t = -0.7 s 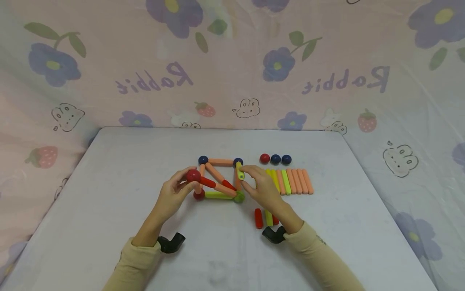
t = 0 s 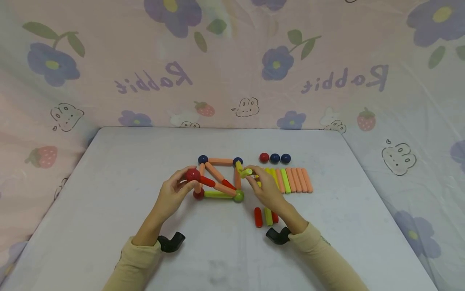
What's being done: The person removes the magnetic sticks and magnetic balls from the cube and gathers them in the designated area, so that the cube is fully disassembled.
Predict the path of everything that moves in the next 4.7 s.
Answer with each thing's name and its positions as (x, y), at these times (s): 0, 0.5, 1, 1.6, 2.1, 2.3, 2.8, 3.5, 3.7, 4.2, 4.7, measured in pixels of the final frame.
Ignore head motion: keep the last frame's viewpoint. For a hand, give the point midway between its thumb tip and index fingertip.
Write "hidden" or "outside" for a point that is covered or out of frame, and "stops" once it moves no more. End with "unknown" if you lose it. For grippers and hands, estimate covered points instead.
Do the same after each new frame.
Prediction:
short lime-green magnetic stick: (246, 173) (261, 190) (276, 200) (280, 211) (279, 216) stops
long yellow magnetic stick: (239, 167) (239, 167) (239, 167) (239, 167) (239, 167) (239, 167) (239, 167) (239, 167) (240, 168) (245, 168) (253, 167)
right hand: (246, 175) (262, 188) (278, 196) (277, 208) (275, 209) (272, 201) (253, 177) (241, 163) (239, 164) (243, 165) (252, 160)

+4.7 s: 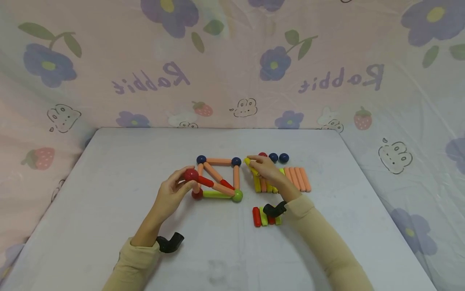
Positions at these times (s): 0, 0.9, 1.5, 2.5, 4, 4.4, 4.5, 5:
long yellow magnetic stick: (251, 167) (285, 171) (307, 174) (311, 179) stops
left hand: (195, 176) (195, 176) (195, 176) (195, 175) (196, 185) stops
right hand: (251, 160) (286, 167) (309, 171) (310, 175) (188, 182) (186, 183) (187, 182) (193, 180)

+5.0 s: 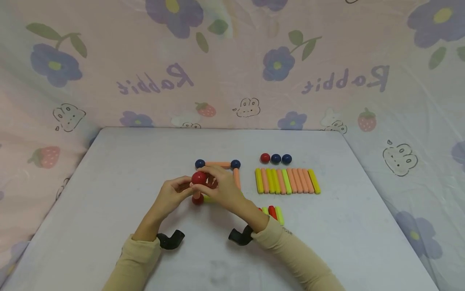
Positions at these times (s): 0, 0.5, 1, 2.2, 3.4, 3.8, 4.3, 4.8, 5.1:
red magnetic ball: (199, 179) (227, 178) (259, 173) (300, 158) stops
left hand: (200, 186) (200, 186) (201, 192) (198, 203) stops
right hand: (197, 180) (225, 180) (259, 173) (301, 158) (300, 156) (278, 168) (244, 184) (212, 191) (207, 191)

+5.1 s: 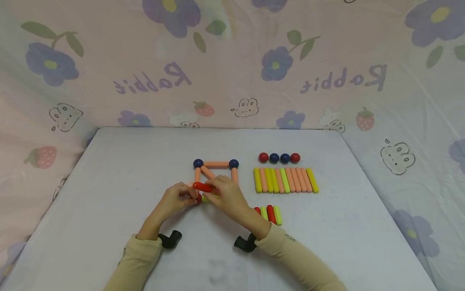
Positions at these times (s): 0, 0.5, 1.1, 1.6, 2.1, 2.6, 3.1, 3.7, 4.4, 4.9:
short red magnetic stick: (203, 187) (208, 180) (230, 189) (257, 195) (279, 201) (283, 213) stops
right hand: (205, 191) (209, 186) (230, 194) (259, 198) (280, 204) (284, 213) (282, 211) (246, 205) (227, 197) (228, 195)

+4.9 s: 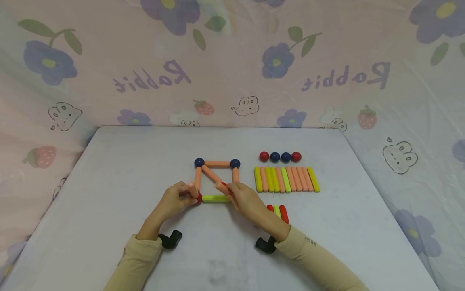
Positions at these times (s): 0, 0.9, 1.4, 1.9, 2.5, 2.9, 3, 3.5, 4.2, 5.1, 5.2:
long peach magnetic stick: (225, 190) (244, 175) (275, 171) (297, 172) (318, 176) stops
right hand: (228, 195) (244, 182) (277, 177) (303, 176) (324, 180) (324, 182) (325, 181) (295, 180) (225, 208) (194, 195) (195, 195)

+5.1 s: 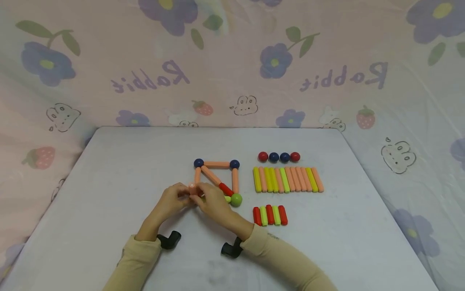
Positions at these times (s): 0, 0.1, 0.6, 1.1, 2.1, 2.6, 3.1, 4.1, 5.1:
long peach magnetic stick: (193, 191) (195, 189) (200, 189) (217, 189) (293, 169) (318, 169) (322, 178) stops
right hand: (192, 195) (193, 195) (199, 193) (215, 193) (292, 173) (321, 173) (329, 181) (284, 180) (232, 199)

